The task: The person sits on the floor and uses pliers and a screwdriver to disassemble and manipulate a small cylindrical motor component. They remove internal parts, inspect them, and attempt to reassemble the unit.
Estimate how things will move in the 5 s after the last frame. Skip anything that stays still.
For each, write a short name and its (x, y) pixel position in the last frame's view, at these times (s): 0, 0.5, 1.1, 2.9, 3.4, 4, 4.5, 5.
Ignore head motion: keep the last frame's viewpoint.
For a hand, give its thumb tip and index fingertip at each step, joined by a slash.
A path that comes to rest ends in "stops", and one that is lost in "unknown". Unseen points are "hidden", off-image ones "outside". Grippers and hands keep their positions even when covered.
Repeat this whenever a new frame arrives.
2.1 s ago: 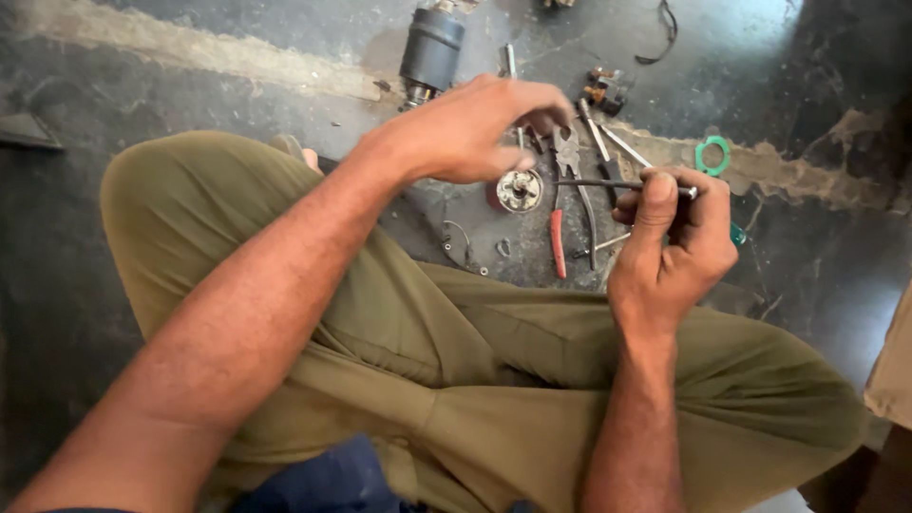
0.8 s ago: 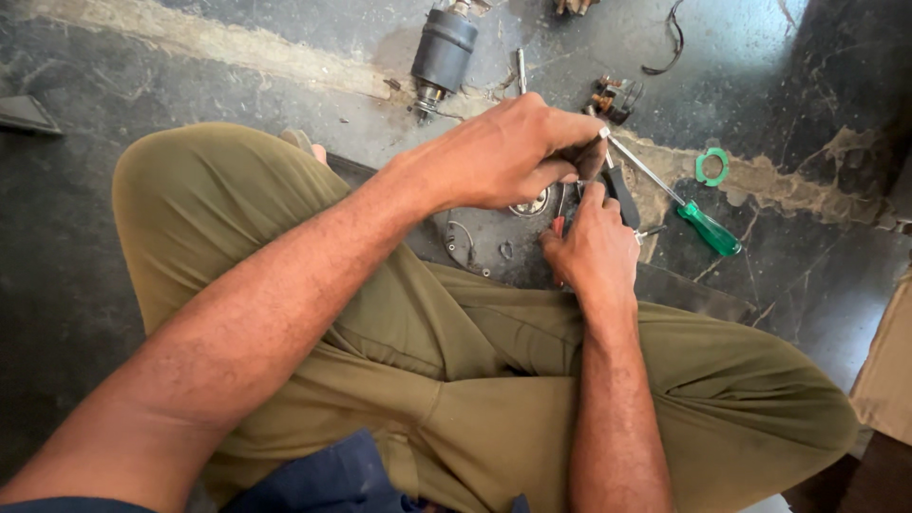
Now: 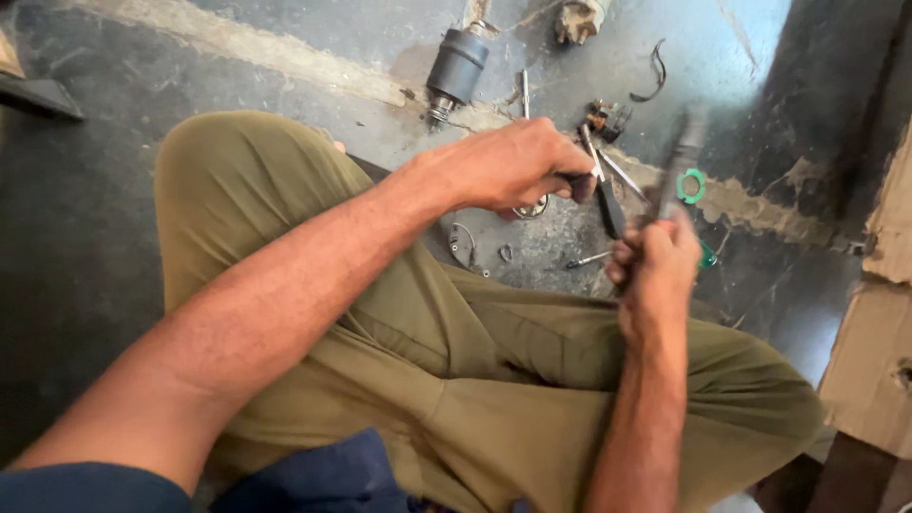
thin metal screwdriver shaft: (577, 177) (572, 183) (571, 183) hidden hidden hidden hidden (679, 200)
pliers with one red handle: (673, 185) (667, 207) (673, 210) hidden hidden hidden hidden (584, 224)
right hand: (641, 226)/(646, 199) (655, 283)/(723, 208) (664, 296)/(740, 234) unknown

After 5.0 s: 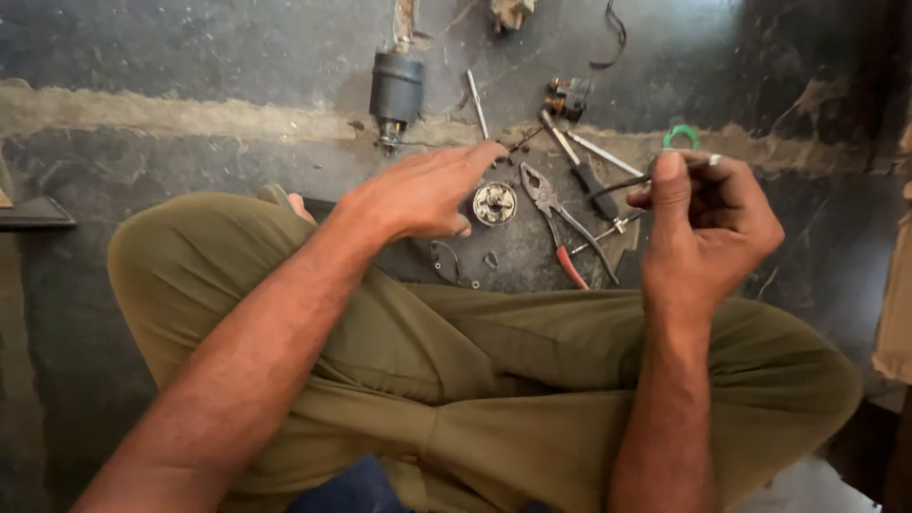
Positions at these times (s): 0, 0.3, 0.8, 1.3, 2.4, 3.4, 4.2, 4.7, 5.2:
thin metal screwdriver shaft: (653, 175) (572, 183) (564, 117) (507, 125) (528, 183) (542, 187) (522, 186) (532, 187) (533, 188)
pliers with one red handle: (559, 221) (559, 221) (559, 221) hidden (556, 226) (687, 185) (701, 212) (733, 235) (742, 224)
small red cylindrical motor component: (493, 204) (493, 204) (493, 204) (493, 204) (501, 229) hidden (506, 224) (511, 226) hidden
left hand: (466, 228)/(497, 148) (520, 205)/(546, 153) (528, 177)/(533, 153) (510, 161)/(505, 121) (526, 211)/(521, 199) (538, 212)/(532, 195) (523, 203)/(521, 191) stops
right hand: (668, 156)/(668, 162) (583, 173)/(587, 177) (598, 159)/(601, 157) (474, 232)/(519, 165) (541, 238)/(580, 199) (708, 172)/(675, 158) (711, 194)/(695, 177) (733, 205)/(722, 194) (686, 256)/(811, 189)

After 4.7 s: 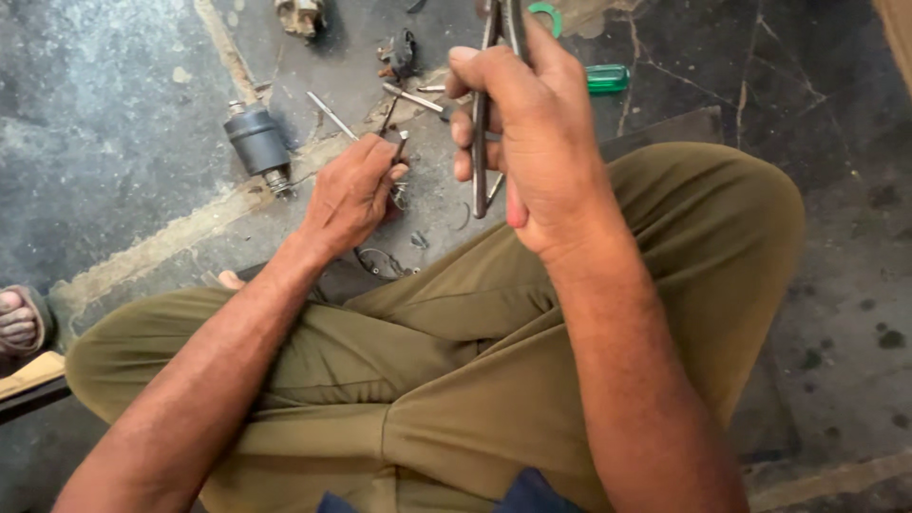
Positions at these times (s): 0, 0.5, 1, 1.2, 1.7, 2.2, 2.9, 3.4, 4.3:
thin metal screwdriver shaft: (398, 151) (405, 151) (413, 150) (413, 149) (325, 75) (337, 89) (273, 61) (293, 108) (325, 124)
pliers with one red handle: (499, 86) (475, 72) (424, 157) (452, 108) (517, 145) (524, 138) (521, 135) (511, 134) (508, 139)
small red cylindrical motor component: (395, 198) hidden hidden hidden (369, 193) (364, 162) (367, 186) stops
left hand: (404, 168)/(394, 161) (406, 167)/(400, 156) (412, 167)/(400, 157) (412, 167)/(399, 157) (361, 122)/(348, 128) (391, 183)/(349, 135) (307, 109)/(329, 117) (324, 127)/(321, 113) (338, 146)/(329, 130)
right hand: (466, 56)/(468, 49) (468, 139)/outside (439, 211)/(427, 96) (457, 195)/(453, 65) (495, 144)/(504, 128) (507, 138)/(517, 134) (503, 141)/(514, 134) (499, 139)/(504, 131) (495, 141)/(496, 124)

